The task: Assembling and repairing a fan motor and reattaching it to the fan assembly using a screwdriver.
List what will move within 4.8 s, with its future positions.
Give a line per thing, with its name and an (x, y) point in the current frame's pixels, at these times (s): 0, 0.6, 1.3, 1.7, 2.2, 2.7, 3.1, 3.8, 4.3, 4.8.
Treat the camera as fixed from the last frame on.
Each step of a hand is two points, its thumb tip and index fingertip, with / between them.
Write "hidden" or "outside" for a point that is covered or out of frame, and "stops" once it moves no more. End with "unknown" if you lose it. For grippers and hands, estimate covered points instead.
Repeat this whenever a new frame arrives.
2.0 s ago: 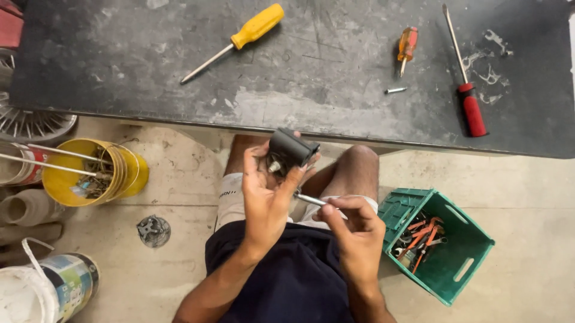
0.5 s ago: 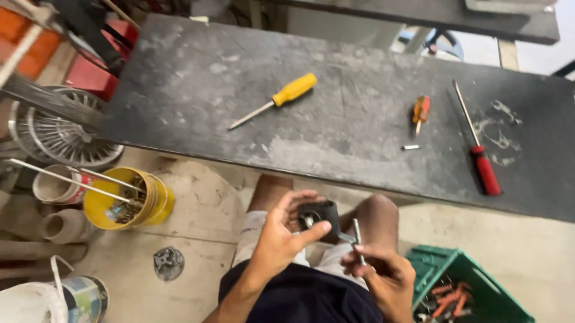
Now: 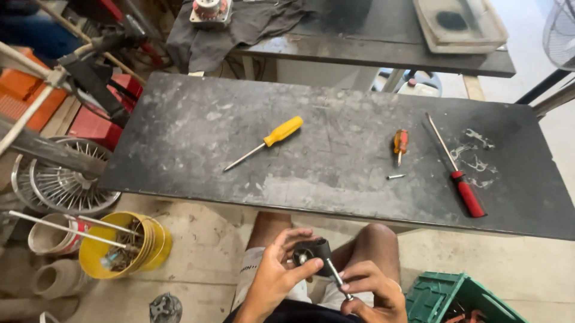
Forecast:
black cylindrical coil part: (312, 255) (304, 246) (299, 261) (309, 268) (302, 281) (296, 277) (289, 266) (293, 254) (284, 251) (256, 97)
long silver pin: (338, 278) (356, 240) (366, 265) (373, 267) (362, 272) (358, 267) (351, 253) (320, 281) (317, 292) (379, 168)
thin flat metal link: (342, 262) (341, 254) (342, 285) (359, 288) (339, 295) (336, 282) (330, 260) hidden hidden hidden
left hand: (321, 263)/(311, 235) (309, 253)/(299, 233) (293, 255)/(297, 235) (319, 286)/(310, 236) (333, 296)/(317, 268) (329, 285)/(308, 263) (318, 267)/(297, 249) (325, 251)/(302, 235) (315, 242)/(288, 227) (273, 119)/(258, 92)
right hand: (342, 306)/(345, 287) (359, 263)/(364, 253) (380, 271)/(351, 250) (376, 262)/(359, 260) (361, 270)/(350, 244) (362, 268)/(349, 259) (357, 264)/(351, 242) (324, 286)/(324, 275) (322, 302)/(320, 291) (375, 170)/(373, 163)

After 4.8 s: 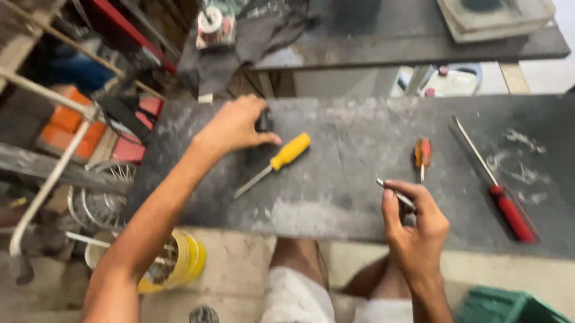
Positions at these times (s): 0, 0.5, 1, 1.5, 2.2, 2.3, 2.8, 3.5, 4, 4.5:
long silver pin: (395, 193) (373, 210) (379, 205) (385, 193) (327, 294) (328, 296) (332, 298) (335, 313) (383, 235) (324, 289)
small metal carburetor-like housing: hidden hidden outside (251, 128) (299, 271) (292, 275) (298, 285) (311, 289) (259, 253) (283, 269)
left hand: (281, 142)/(265, 116) (300, 12)/outside outside (232, 113)/(252, 108) (298, 282)/(298, 250) (298, 290)/(297, 256) (304, 301)/(299, 267) (314, 300)/(312, 268) (234, 250)/(259, 225) (259, 261)/(281, 240)
right hand: (391, 195)/(388, 187) (383, 210)/(380, 202) (382, 212)/(380, 202) (388, 207)/(399, 187) (332, 306)/(332, 292) (332, 307)/(331, 294) (339, 310)/(343, 302) (335, 320)/(334, 301) (384, 247)/(393, 236) (327, 296)/(327, 283)

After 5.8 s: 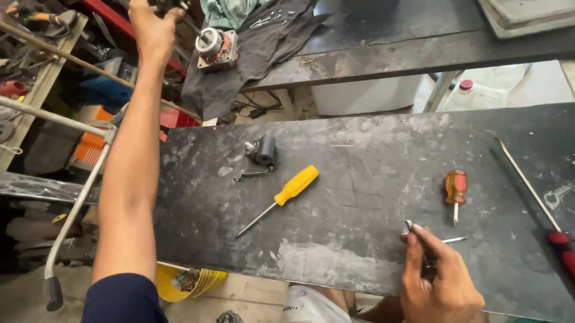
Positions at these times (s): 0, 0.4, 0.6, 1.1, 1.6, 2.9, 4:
long silver pin: (411, 228) (410, 228) (412, 228) (410, 230) (413, 228) (407, 264) (400, 266)
small metal carburetor-like housing: (168, 6) (182, 12) (189, 15) hidden hidden (261, 268) outside
motor rotor with steel shaft: (208, 40) (208, 40) (208, 40) (210, 34) hidden (302, 303) outside
left hand: (182, 6)/outside (200, 15)/(190, 13) (203, 18)/outside (224, 32)/(168, 11) (220, 21)/outside (299, 320)/(270, 258) outside
right hand: (417, 227)/(420, 225) (419, 226)/(420, 225) (421, 229)/(421, 226) (415, 236)/(415, 228) (416, 235)/(418, 228) (410, 299)/(405, 292) outside

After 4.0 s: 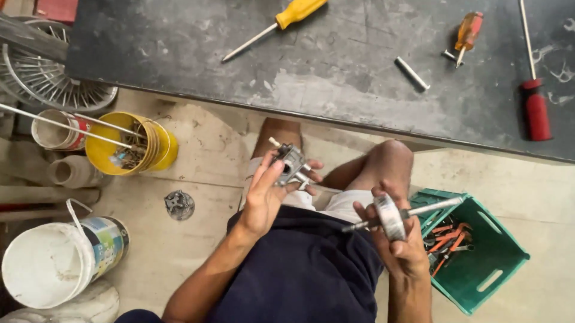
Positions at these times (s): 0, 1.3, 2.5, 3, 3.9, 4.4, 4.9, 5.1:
small metal carburetor-like housing: (291, 164) (336, 190) (339, 197) (361, 185) stops
motor rotor with steel shaft: (390, 217) (375, 211) (376, 206) (398, 200) (404, 204) (405, 205) (402, 202) (402, 198)
left hand: (280, 164)/(295, 157) (337, 212)/(329, 165) (356, 224)/(329, 183) (349, 227)/(331, 180) (349, 207)/(344, 204) (352, 212)/(341, 188) (348, 211)/(339, 195) (349, 213)/(336, 199)
right hand: (395, 250)/(383, 183) (347, 241)/(387, 190) (351, 236)/(372, 177) (369, 216)/(397, 175) (369, 211)/(409, 171) (370, 213)/(411, 175) (373, 211)/(407, 173) (379, 211)/(406, 169)

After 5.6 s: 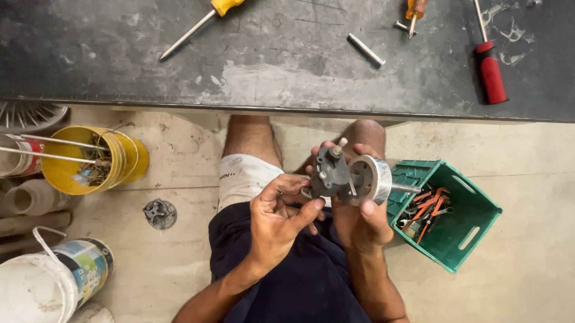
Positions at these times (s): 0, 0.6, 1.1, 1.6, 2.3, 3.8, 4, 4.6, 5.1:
small metal carburetor-like housing: (331, 173) (335, 180) (335, 174) (312, 174) (302, 173) (300, 179) (303, 180) (302, 180) (296, 187)
motor rotor with steel shaft: (370, 179) (372, 187) (369, 180) (354, 190) (378, 213) (350, 209) (348, 208) (342, 206) (330, 208)
left hand: (320, 204)/(306, 190) (318, 205)/(309, 187) (329, 201)/(312, 184) (332, 202)/(309, 148) (311, 200)/(297, 150) (309, 205)/(295, 154) (313, 206)/(299, 156) (314, 220)/(297, 161) (314, 235)/(295, 164)
right hand: (362, 206)/(356, 149) (394, 199)/(361, 151) (394, 183)/(360, 150) (327, 210)/(344, 153) (359, 238)/(371, 179) (321, 230)/(351, 179) (318, 227)/(351, 178) (309, 218)/(343, 175) (336, 248)/(340, 164)

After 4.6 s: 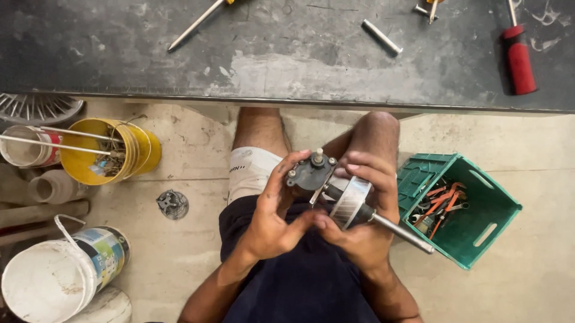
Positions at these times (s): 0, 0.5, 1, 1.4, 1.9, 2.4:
small metal carburetor-like housing: (311, 174) (305, 181) (292, 186) (314, 185) (328, 182) (320, 184)
motor rotor with steel shaft: (351, 202) (339, 203) (330, 198) (331, 185) (340, 184) (348, 184)
left hand: (323, 216)/(305, 155) (322, 231)/(304, 158) (329, 229)/(294, 152) (329, 220)/(334, 173) (308, 219)/(315, 175) (318, 213)/(304, 172)
right hand: (317, 214)/(353, 170) (345, 246)/(351, 158) (327, 243)/(339, 163) (361, 197)/(326, 160) (370, 190)/(326, 158) (375, 196)/(339, 156)

